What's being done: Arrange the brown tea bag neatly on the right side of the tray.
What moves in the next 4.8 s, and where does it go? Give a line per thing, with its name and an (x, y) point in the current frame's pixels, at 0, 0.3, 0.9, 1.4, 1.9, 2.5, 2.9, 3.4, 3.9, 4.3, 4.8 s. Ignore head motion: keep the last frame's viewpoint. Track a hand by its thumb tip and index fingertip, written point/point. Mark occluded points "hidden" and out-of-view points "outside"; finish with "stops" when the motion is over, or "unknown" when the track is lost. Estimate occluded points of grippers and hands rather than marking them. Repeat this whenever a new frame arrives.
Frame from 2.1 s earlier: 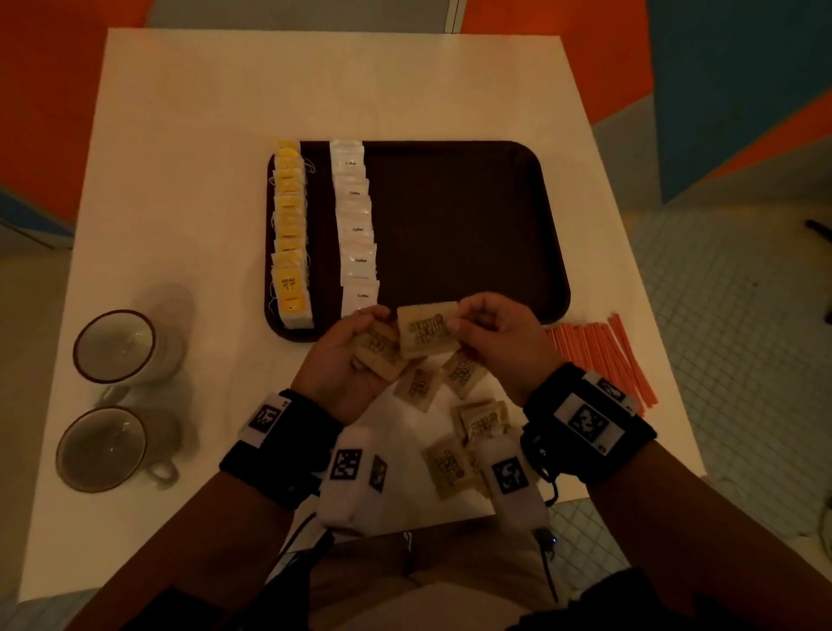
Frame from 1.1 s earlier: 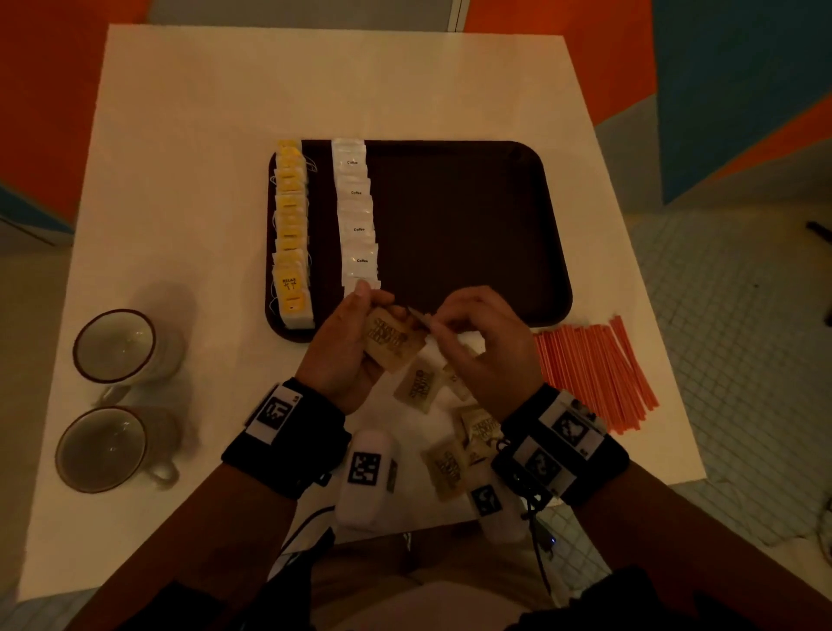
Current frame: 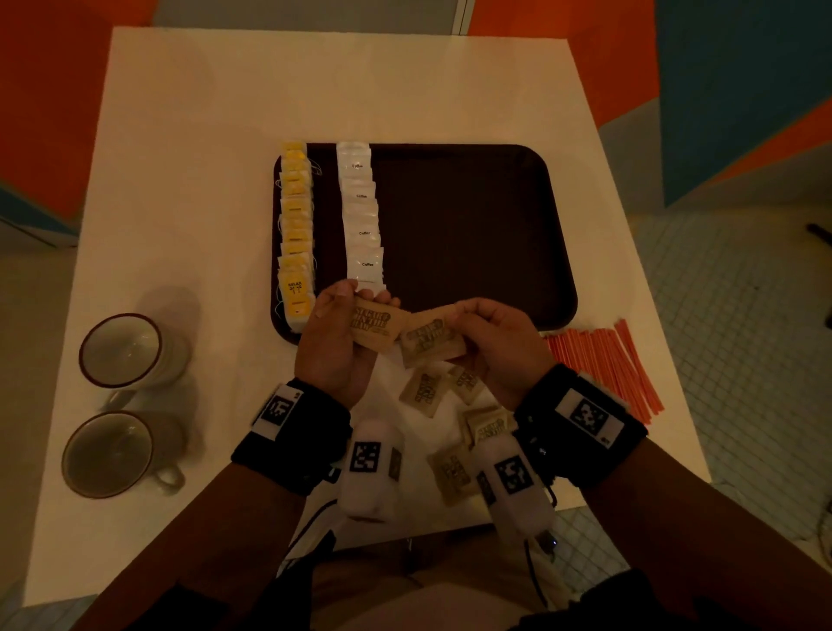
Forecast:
stack of brown packets: (376, 324) (390, 335) (414, 353) (406, 362) hidden hidden hidden hidden (462, 367) (441, 325) (418, 360)
brown paper packet: (430, 338) (396, 345) hidden hidden hidden hidden hidden hidden hidden hidden hidden
left hand: (346, 282)/(359, 281) (358, 280)/(376, 283) (393, 298)/(442, 308) (411, 311)/(432, 305) (438, 327)/(458, 314) (463, 479)/(461, 427) (437, 436)/(439, 429) (437, 461)/(437, 430) (384, 320)/(385, 325) (379, 298)/(421, 311) (394, 312)/(448, 333)
right hand: (449, 313)/(435, 316) (419, 325)/(400, 325) (419, 314)/(420, 319) (406, 348)/(405, 306) (405, 360)/(394, 319) (485, 445)/(474, 391) (485, 403)/(479, 384) (499, 374)/(494, 370) (456, 372)/(441, 350) (446, 327)/(442, 308) (428, 344)/(418, 331)

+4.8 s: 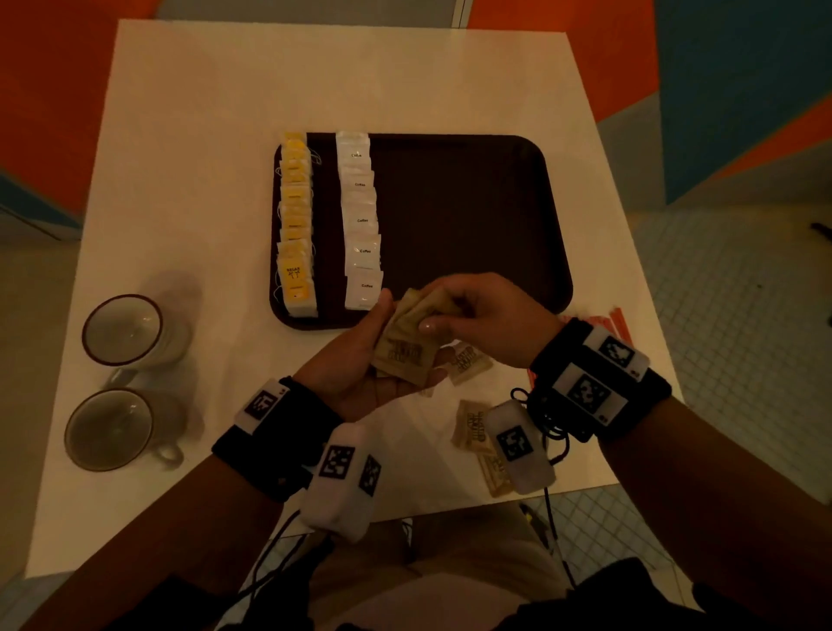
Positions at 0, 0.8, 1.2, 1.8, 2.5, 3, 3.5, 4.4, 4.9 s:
stack of brown packets: (411, 338) (408, 326) (411, 336) (397, 345) (414, 315) (422, 280) (429, 170) (417, 160) (421, 170)
left hand: (388, 292)/(441, 313) (374, 271)/(432, 270) (380, 276)/(447, 302) (393, 282)/(440, 293) (433, 325)/(433, 307) (411, 289)/(417, 271) (415, 166)/(422, 161) (401, 151)/(408, 140) (397, 162)/(405, 144)
right hand: (420, 322)/(411, 309) (430, 294)/(422, 285) (412, 299)/(399, 281) (393, 364)/(378, 303) (414, 322)/(409, 283) (428, 284)/(422, 256) (438, 172)/(434, 153) (428, 162)/(430, 142) (436, 160)/(445, 138)

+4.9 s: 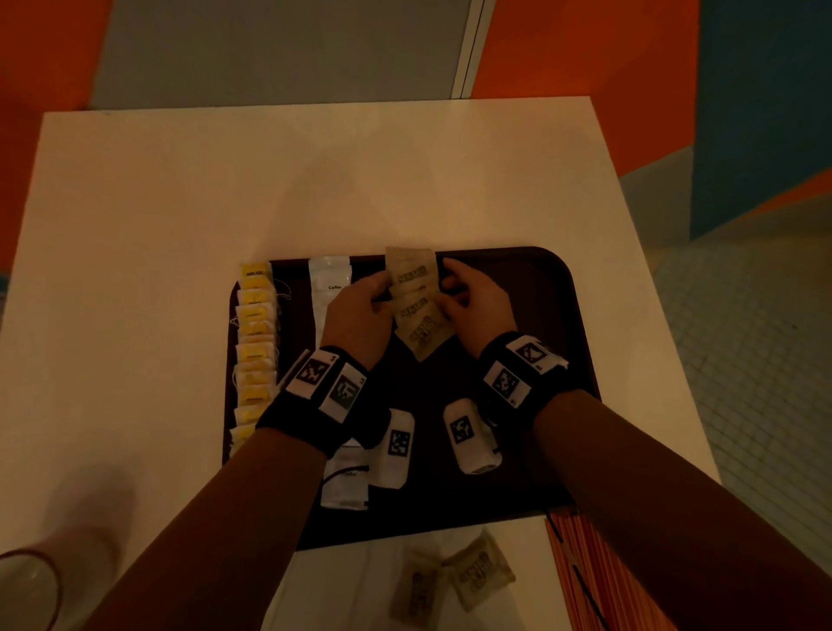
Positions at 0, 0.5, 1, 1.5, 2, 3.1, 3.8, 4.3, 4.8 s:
stack of brown packets: (417, 302) (416, 315) (416, 323) (416, 329) (415, 328) (413, 330) (412, 328) (411, 318) (410, 319)
left hand: (386, 299)/(396, 270) (386, 299)/(391, 270) (383, 312)/(403, 285) (383, 296)/(384, 271) (383, 314)/(387, 287) (380, 335)/(377, 302) (376, 351)/(385, 323) (388, 359)/(396, 325) (390, 351)/(400, 322)
right hand: (436, 291)/(446, 257) (435, 299)/(439, 276) (443, 302)/(430, 273) (441, 306)/(428, 276) (453, 316)/(430, 288) (454, 344)/(430, 330) (432, 357)/(435, 356) (437, 347)/(445, 335) (433, 352)/(437, 338)

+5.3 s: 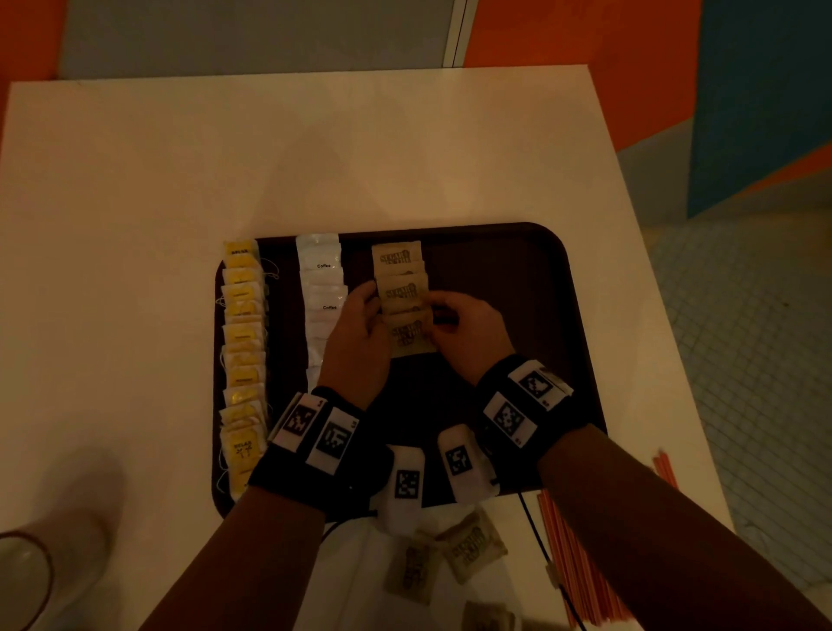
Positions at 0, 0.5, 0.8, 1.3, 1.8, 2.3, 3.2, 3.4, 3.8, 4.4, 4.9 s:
brown paper packet: (412, 570) (412, 570) (412, 570) (412, 570) (412, 570) (413, 567) (429, 574) (430, 584) outside hidden hidden
brown paper packet: (471, 544) (471, 544) (471, 544) (471, 544) (471, 544) (462, 551) (461, 554) (491, 546) outside (439, 630) hidden
left hand: (380, 317)/(379, 280) (376, 331)/(370, 296) (373, 329)/(366, 290) (376, 333)/(368, 299) (373, 337)/(370, 302) (395, 586)/(398, 544) (421, 578)/(426, 557) (421, 592)/(413, 551) (389, 622)/(388, 614) (435, 609)/(465, 551) outside/(477, 592)
right hand: (428, 320)/(425, 292) (430, 334)/(430, 322) (439, 323)/(437, 302) (436, 327)/(426, 303) (436, 336)/(442, 311) (473, 555)/(451, 507) (467, 558)/(464, 540) (495, 562)/(479, 534) outside outside outside

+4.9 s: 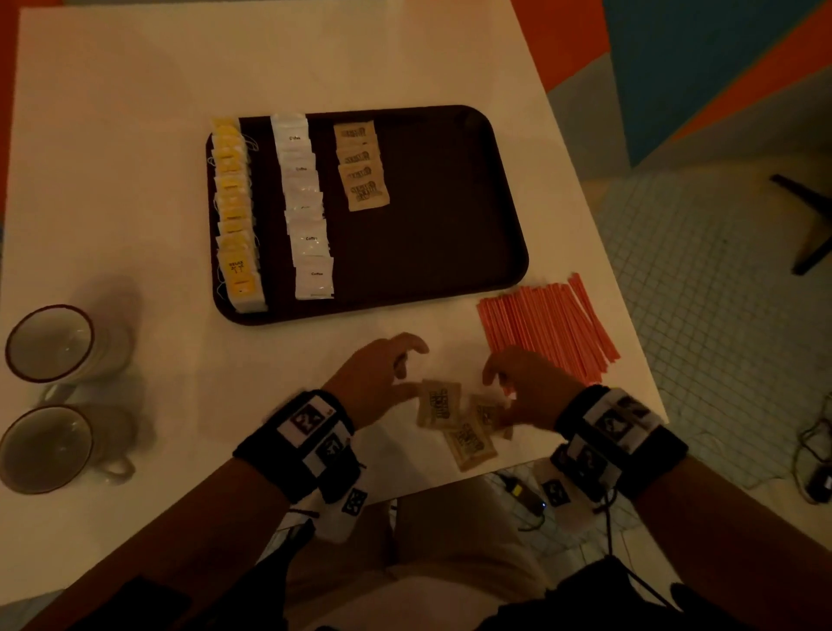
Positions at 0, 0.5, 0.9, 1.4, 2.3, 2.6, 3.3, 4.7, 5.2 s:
stack of brown packets: (462, 420) (443, 386) (371, 343) (380, 331) (360, 333) (358, 326) (356, 326) (350, 324) (345, 297)
left hand: (425, 381)/(427, 350) (419, 379)/(428, 365) (353, 344)/(361, 318) (351, 317)/(355, 295) (324, 273)/(380, 274) (309, 264)/(375, 275) (331, 267)/(387, 287) (316, 254)/(396, 278) (383, 283)/(392, 265)
right hand: (492, 421)/(485, 385) (461, 379)/(460, 368) (460, 459)/(449, 454) (393, 352)/(393, 338) (370, 312)/(348, 305) (397, 274)/(389, 263) (360, 316)/(351, 309) (360, 331)/(323, 286) (372, 330)/(344, 289)

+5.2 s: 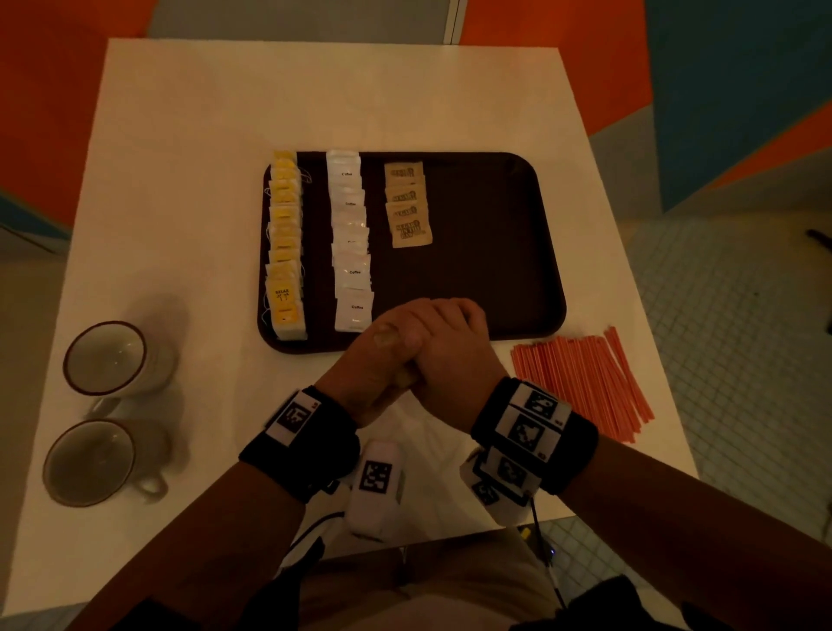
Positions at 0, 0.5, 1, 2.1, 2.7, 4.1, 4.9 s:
stack of brown packets: (387, 338) (398, 307) (419, 294) (412, 245) (415, 261) (416, 271) (415, 272)
left hand: (433, 335)/(438, 312) (420, 303)/(429, 280) (416, 284)/(405, 272) (405, 246)/(402, 237) (401, 278)/(407, 244) (402, 266)/(406, 237) (397, 254)/(397, 224)
right hand: (411, 374)/(389, 332) (415, 299)/(413, 268) (429, 285)/(424, 265) (422, 238)/(429, 224) (434, 266)/(436, 260) (440, 277)/(435, 246) (439, 265)/(436, 233)

